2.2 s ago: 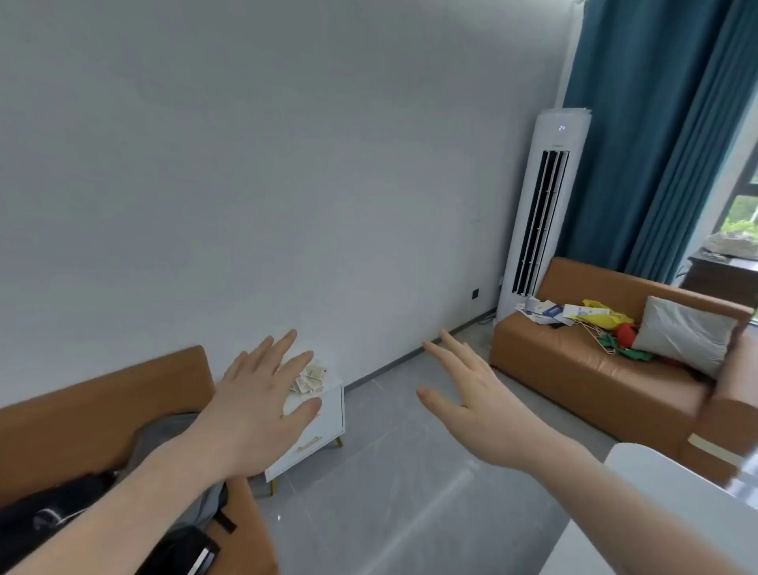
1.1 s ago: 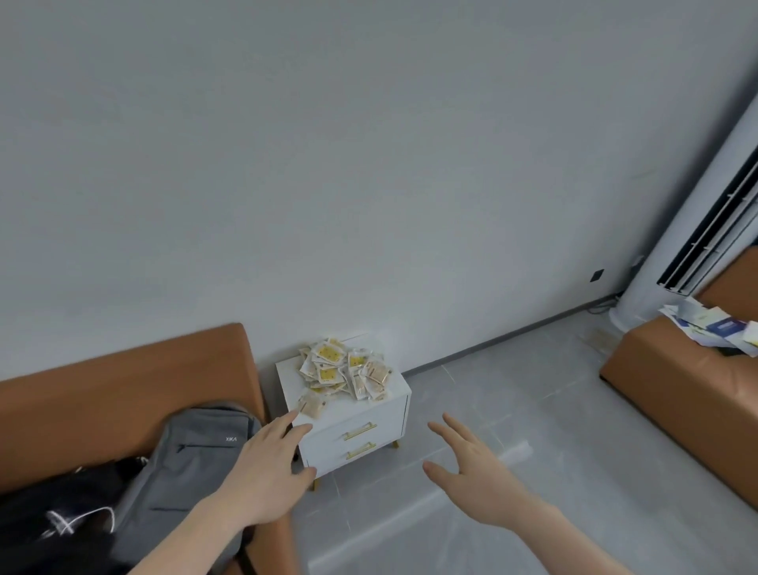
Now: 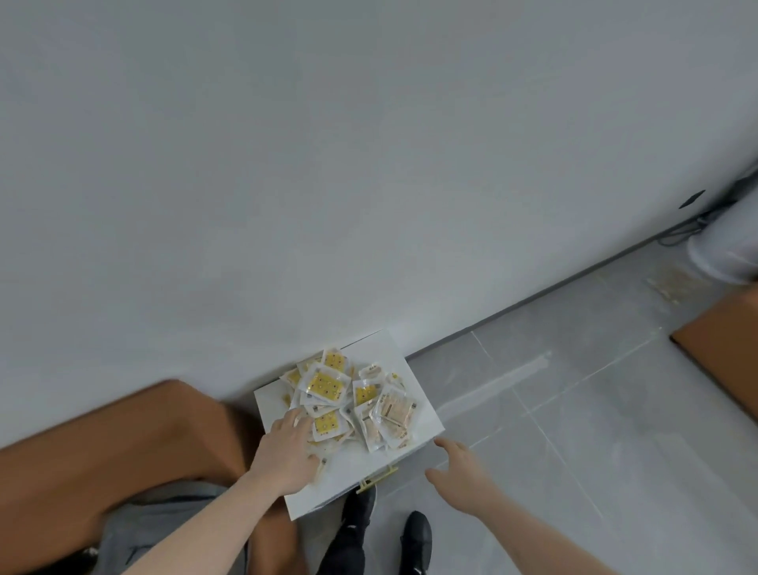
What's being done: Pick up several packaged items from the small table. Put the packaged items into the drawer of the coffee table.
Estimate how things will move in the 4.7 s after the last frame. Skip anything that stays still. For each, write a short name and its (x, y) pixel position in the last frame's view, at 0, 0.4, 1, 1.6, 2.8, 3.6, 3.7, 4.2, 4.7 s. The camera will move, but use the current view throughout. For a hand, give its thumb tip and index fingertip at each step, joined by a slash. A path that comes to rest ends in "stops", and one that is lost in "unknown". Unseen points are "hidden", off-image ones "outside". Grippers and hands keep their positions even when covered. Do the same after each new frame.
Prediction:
beige snack packet: (397, 409) (397, 409) (394, 406) (397, 409) (392, 414) (423, 467) (445, 493) outside outside
bunch of yellow and beige snack packets: (324, 387) (324, 387) (330, 387) (330, 383) (306, 390) (342, 409) (361, 424) outside outside
left hand: (314, 454)/(313, 419) (324, 406)/(324, 371) (324, 403)/(332, 373) (315, 395)/(330, 374) (298, 390)/(300, 384) (332, 401)/(336, 408) (350, 416)/(352, 424) outside outside
right hand: (430, 467)/(437, 438) (409, 428)/(425, 406) (390, 416)/(408, 392) (397, 414)/(406, 408) (394, 421)/(400, 414) (429, 476)/(426, 474) (450, 508)/(448, 504) outside outside

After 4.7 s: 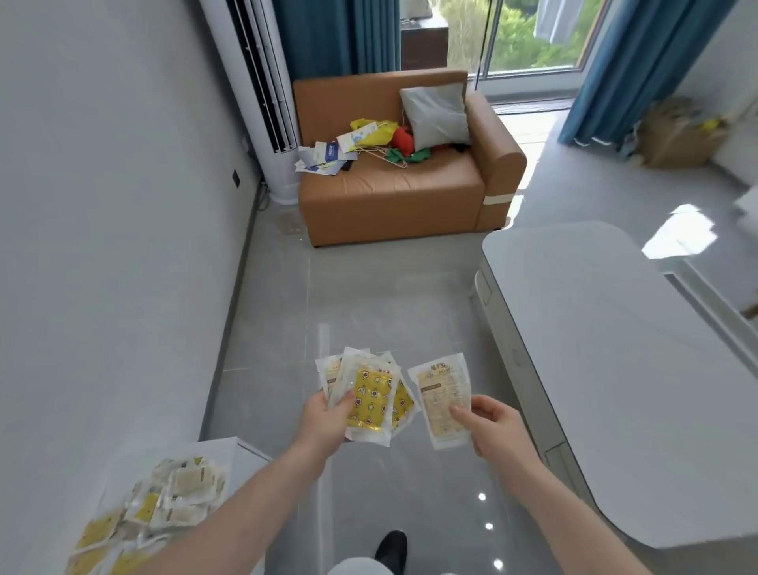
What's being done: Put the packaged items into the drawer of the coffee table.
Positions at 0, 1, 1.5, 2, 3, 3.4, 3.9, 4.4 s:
beige snack packet: (443, 401) outside outside outside outside outside (756, 374) hidden
bunch of yellow and beige snack packets: (367, 396) (736, 476) outside outside outside outside outside outside
left hand: (352, 393)/(357, 391) (746, 479)/(742, 476) outside outside outside outside outside outside
right hand: (451, 408)/(447, 407) outside outside outside outside outside outside outside

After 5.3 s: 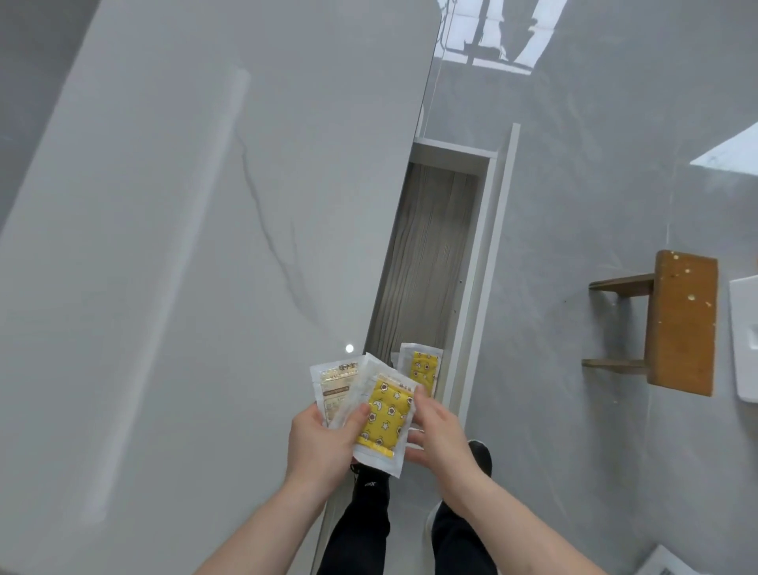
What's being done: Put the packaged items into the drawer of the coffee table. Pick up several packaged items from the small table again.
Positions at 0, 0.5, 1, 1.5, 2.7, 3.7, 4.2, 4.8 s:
bunch of yellow and beige snack packets: (361, 407) (331, 382) (362, 389) (415, 377) (416, 383) (416, 383) (416, 383) hidden
yellow snack packet: (385, 415) (406, 394) (418, 377) hidden hidden hidden hidden hidden
left hand: (368, 405)/(361, 398) (331, 381)/(340, 382) (363, 391)/(365, 385) (424, 382)/(414, 375) (384, 437)/(396, 396) unknown
right hand: (413, 392)/(394, 397) (422, 388)/(422, 378) (431, 398)/(433, 360) (494, 396)/(485, 368) (481, 441)/(477, 389) unknown

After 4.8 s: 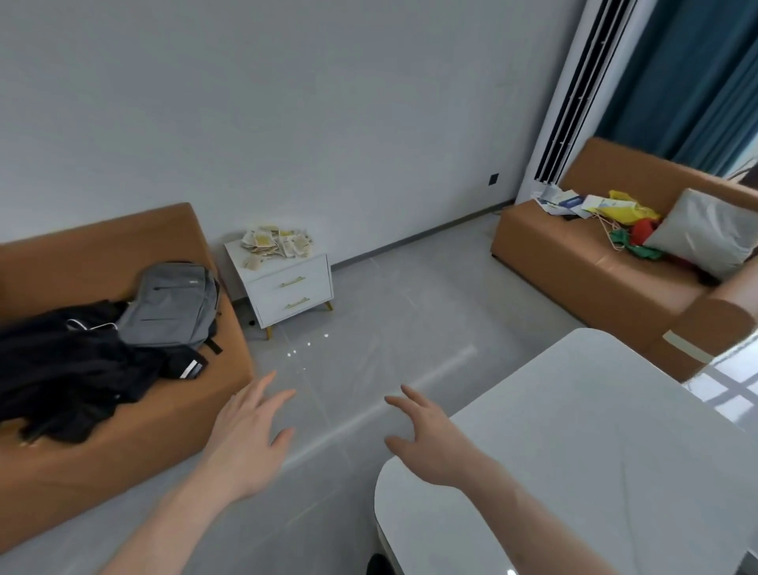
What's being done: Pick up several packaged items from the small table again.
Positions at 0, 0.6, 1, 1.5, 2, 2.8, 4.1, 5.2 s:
left hand: (290, 421)/(291, 384) (240, 301)/(241, 281) (241, 239)/(246, 226) (253, 206)/(252, 199) (243, 203)/(242, 201) (263, 235)/(250, 238) (261, 233)/(260, 229) (259, 234)/(258, 229)
right hand: (390, 435)/(388, 392) (325, 285)/(327, 265) (314, 247)/(318, 234) (307, 210)/(310, 205) (295, 203)/(300, 202) (295, 243)/(304, 238) (293, 250)/(305, 250) (294, 247)/(295, 249)

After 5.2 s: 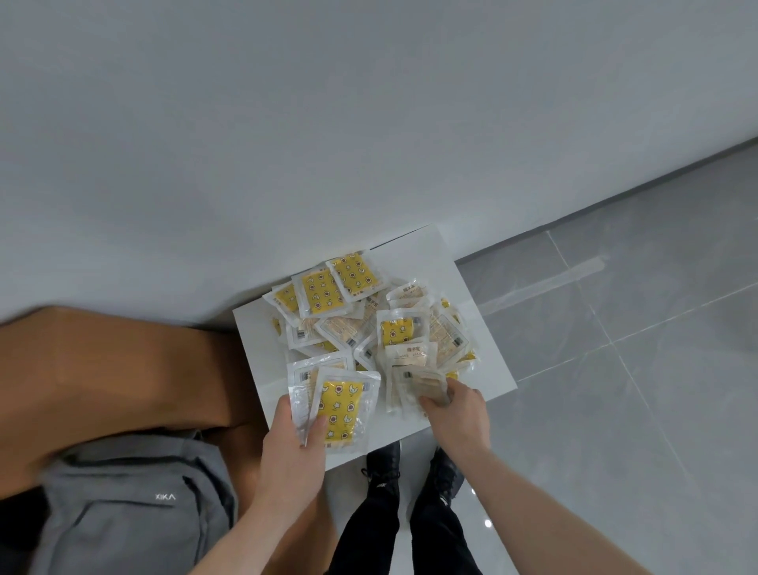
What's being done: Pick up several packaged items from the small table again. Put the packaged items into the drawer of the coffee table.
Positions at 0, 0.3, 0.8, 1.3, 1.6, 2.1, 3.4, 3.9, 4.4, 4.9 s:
bunch of yellow and beige snack packets: (335, 403) (331, 407) (385, 493) hidden hidden hidden hidden hidden hidden hidden
bunch of beige snack packets: (419, 388) (425, 389) outside outside hidden hidden hidden hidden hidden hidden
left hand: (322, 415)/(316, 395) (317, 420)/(311, 400) (359, 482)/(330, 400) outside unknown
right hand: (425, 398)/(428, 399) (424, 401)/(433, 383) outside unknown

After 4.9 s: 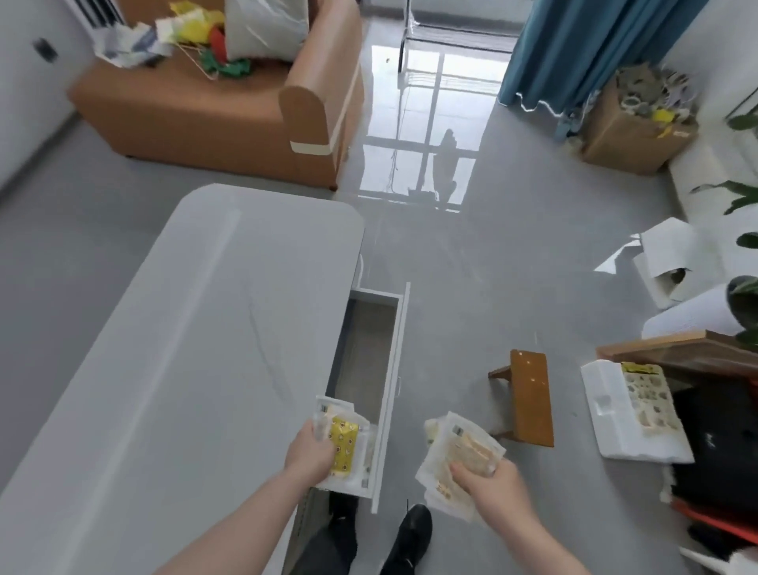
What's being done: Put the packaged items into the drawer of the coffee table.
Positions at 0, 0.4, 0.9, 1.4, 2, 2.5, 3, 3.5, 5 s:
bunch of yellow and beige snack packets: (342, 442) (362, 395) (362, 380) (366, 377) (372, 371) (372, 371) hidden hidden hidden
bunch of beige snack packets: (458, 464) (429, 402) (421, 402) (414, 393) (406, 396) (408, 403) (393, 394) (389, 399) (334, 423)
beige snack packet: hidden hidden hidden hidden (388, 381) (364, 383) (366, 375) hidden hidden
left hand: (324, 445)/(332, 435) (351, 403)/(350, 401) (349, 385)/(347, 391) (348, 381)/(347, 383) (383, 391)/(389, 400) (359, 386)/(360, 386) (374, 395)/(379, 398) (364, 393)/(361, 388) (234, 527)/(226, 481)
right hand: (450, 470)/(451, 461) (424, 405)/(424, 399) (417, 407)/(417, 401) (409, 400)/(408, 392) (402, 401)/(401, 397) (404, 408)/(403, 403) (392, 399)/(390, 393) (395, 405)/(395, 395) (346, 499)/(339, 450)

